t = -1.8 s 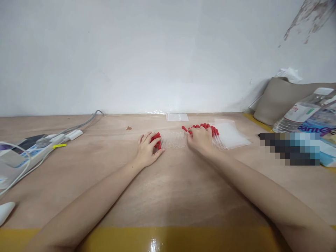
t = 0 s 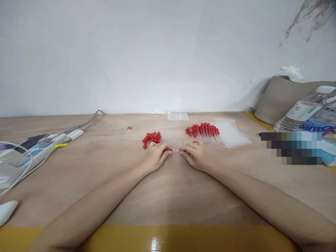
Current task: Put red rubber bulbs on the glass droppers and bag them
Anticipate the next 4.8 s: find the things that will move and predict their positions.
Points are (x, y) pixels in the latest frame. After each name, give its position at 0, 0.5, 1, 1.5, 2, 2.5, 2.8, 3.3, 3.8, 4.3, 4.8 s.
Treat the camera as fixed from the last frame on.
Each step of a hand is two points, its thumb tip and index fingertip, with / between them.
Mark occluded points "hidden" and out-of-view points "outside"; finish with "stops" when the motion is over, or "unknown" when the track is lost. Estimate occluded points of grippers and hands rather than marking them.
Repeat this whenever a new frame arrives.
red rubber bulb: (169, 149) (171, 153) (172, 156) (171, 151) (173, 153) (174, 143) (195, 125) hidden hidden hidden hidden
clear glass dropper tube: (179, 150) (179, 153) (178, 156) (178, 151) (179, 153) (184, 144) (201, 131) hidden hidden hidden hidden
red rubber bulb: hidden hidden hidden hidden hidden hidden hidden hidden hidden (152, 139) (169, 155)
left hand: (171, 151)/(170, 151) (173, 154)/(173, 156) (174, 156)/(174, 155) (171, 153)/(174, 149) (173, 154)/(177, 151) (168, 152)/(167, 142) (161, 146)/(158, 140) (160, 146)/(157, 143) (159, 145)/(156, 142) (156, 137)/(155, 136) (168, 157)/(173, 151)
right hand: (182, 152)/(180, 151) (181, 152)/(177, 152) (179, 154)/(175, 154) (183, 154)/(176, 151) (181, 154)/(177, 154) (186, 144)/(183, 144) (200, 128)/(200, 134) (192, 132)/(194, 133) (187, 139)/(187, 140) (186, 140)/(186, 140) (189, 147)/(186, 147)

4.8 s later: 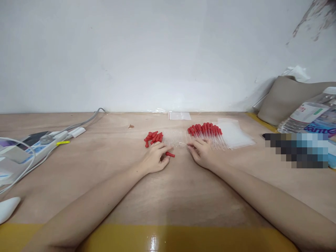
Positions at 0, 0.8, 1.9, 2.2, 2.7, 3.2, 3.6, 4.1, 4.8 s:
red rubber bulb: (170, 155) (170, 148) (173, 152) (172, 150) (172, 149) (172, 148) (203, 125) hidden hidden
clear glass dropper tube: (185, 144) (181, 150) (181, 152) (181, 150) (181, 149) (181, 148) (210, 131) hidden hidden
left hand: (170, 157)/(175, 151) (172, 150)/(173, 149) (176, 153)/(176, 152) (173, 151)/(174, 148) (174, 151)/(176, 147) (173, 151)/(176, 146) (160, 140)/(159, 133) (160, 140)/(158, 139) (157, 138)/(157, 139)
right hand: (191, 147)/(188, 147) (185, 151)/(183, 152) (182, 152)/(180, 153) (182, 152)/(180, 150) (183, 150)/(180, 149) (182, 150)/(180, 150) (208, 129)/(207, 129) (195, 133)/(196, 137) (187, 134)/(188, 137)

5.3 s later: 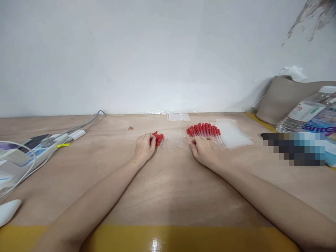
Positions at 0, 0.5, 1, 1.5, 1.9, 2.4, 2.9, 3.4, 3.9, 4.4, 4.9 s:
red rubber bulb: (154, 139) (159, 141) (169, 146) (170, 149) (170, 152) (168, 152) (170, 153) (170, 152) (197, 127) hidden hidden
clear glass dropper tube: (190, 141) (187, 143) (180, 147) (180, 148) (180, 151) (178, 152) (179, 153) (179, 152) (202, 135) hidden hidden
left hand: (154, 139)/(155, 140) (160, 143)/(163, 136) (170, 148)/(171, 146) (172, 151)/(174, 151) (173, 153)/(174, 152) (173, 154)/(174, 151) (174, 154)/(175, 152) (174, 154)/(174, 152) (162, 147)/(161, 136) (160, 142)/(160, 138) (155, 137)/(156, 134)
right hand: (192, 143)/(193, 145) (189, 145)/(187, 145) (184, 148)/(180, 148) (185, 149)/(177, 149) (185, 150)/(178, 151) (180, 154)/(176, 152) (181, 152)/(179, 154) (179, 153)/(178, 155) (199, 129)/(199, 132) (181, 137)/(185, 140) (179, 136)/(182, 139)

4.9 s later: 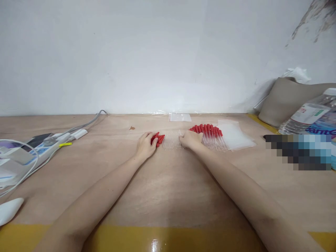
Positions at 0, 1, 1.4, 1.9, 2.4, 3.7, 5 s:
red rubber bulb: (154, 139) (169, 147) (172, 149) (172, 150) (172, 153) (173, 152) (173, 156)
clear glass dropper tube: (182, 138) (183, 149) (183, 148) (182, 150) (181, 153) (181, 152) (182, 156)
left hand: (156, 138)/(158, 135) (169, 149)/(169, 148) (172, 151)/(175, 148) (174, 152)/(175, 149) (174, 155)/(175, 152) (174, 153)/(177, 150) (176, 157)/(176, 158)
right hand: (181, 136)/(184, 140) (189, 152)/(184, 150) (188, 151)/(184, 149) (187, 153)/(181, 153) (188, 153)/(180, 154) (183, 153)/(179, 151) (183, 157)/(180, 157)

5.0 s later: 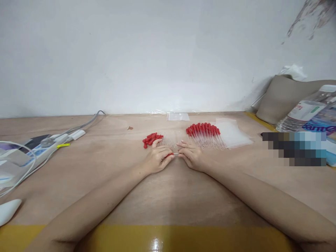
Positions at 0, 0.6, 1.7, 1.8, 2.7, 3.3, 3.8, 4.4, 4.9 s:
red rubber bulb: (171, 155) (171, 154) (173, 142) (184, 128) hidden hidden hidden hidden hidden
clear glass dropper tube: (179, 155) (179, 154) (183, 144) (193, 132) hidden hidden hidden hidden hidden
red rubber bulb: hidden hidden hidden hidden (152, 143) (152, 144) (154, 146) (161, 145) (168, 148)
clear glass dropper tube: hidden hidden hidden hidden hidden (180, 135) (183, 143) (180, 148) (179, 148)
left hand: (173, 156)/(174, 158) (172, 153)/(170, 159) (171, 157)/(166, 135) (165, 152)/(160, 132) (159, 144)/(157, 140) (158, 144)/(154, 144) (156, 146)/(157, 147) (160, 147)/(164, 143) (170, 149)/(172, 147)
right hand: (180, 156)/(177, 156) (182, 155)/(179, 155) (183, 144)/(182, 146) (193, 132)/(194, 134) (182, 136)/(186, 139) (181, 137)/(184, 142) (186, 147)/(182, 144) (185, 150)/(183, 150) (182, 150)/(181, 150)

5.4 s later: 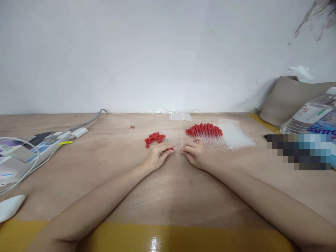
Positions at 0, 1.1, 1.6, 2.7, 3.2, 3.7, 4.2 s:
red rubber bulb: (171, 149) (173, 152) (170, 151) (185, 132) stops
clear glass dropper tube: hidden hidden hidden (181, 140) (180, 132) (179, 146) (177, 147)
left hand: (173, 150)/(175, 149) (173, 155)/(176, 152) (172, 153)/(172, 149) (169, 153)/(167, 150) (164, 147)/(165, 146) (168, 148)/(169, 144) (170, 149)/(172, 144)
right hand: (183, 151)/(182, 153) (179, 154)/(174, 154) (181, 153)/(176, 151) (182, 136)/(184, 138) (182, 134)/(183, 137) (183, 147)/(179, 144) (183, 148)/(176, 146)

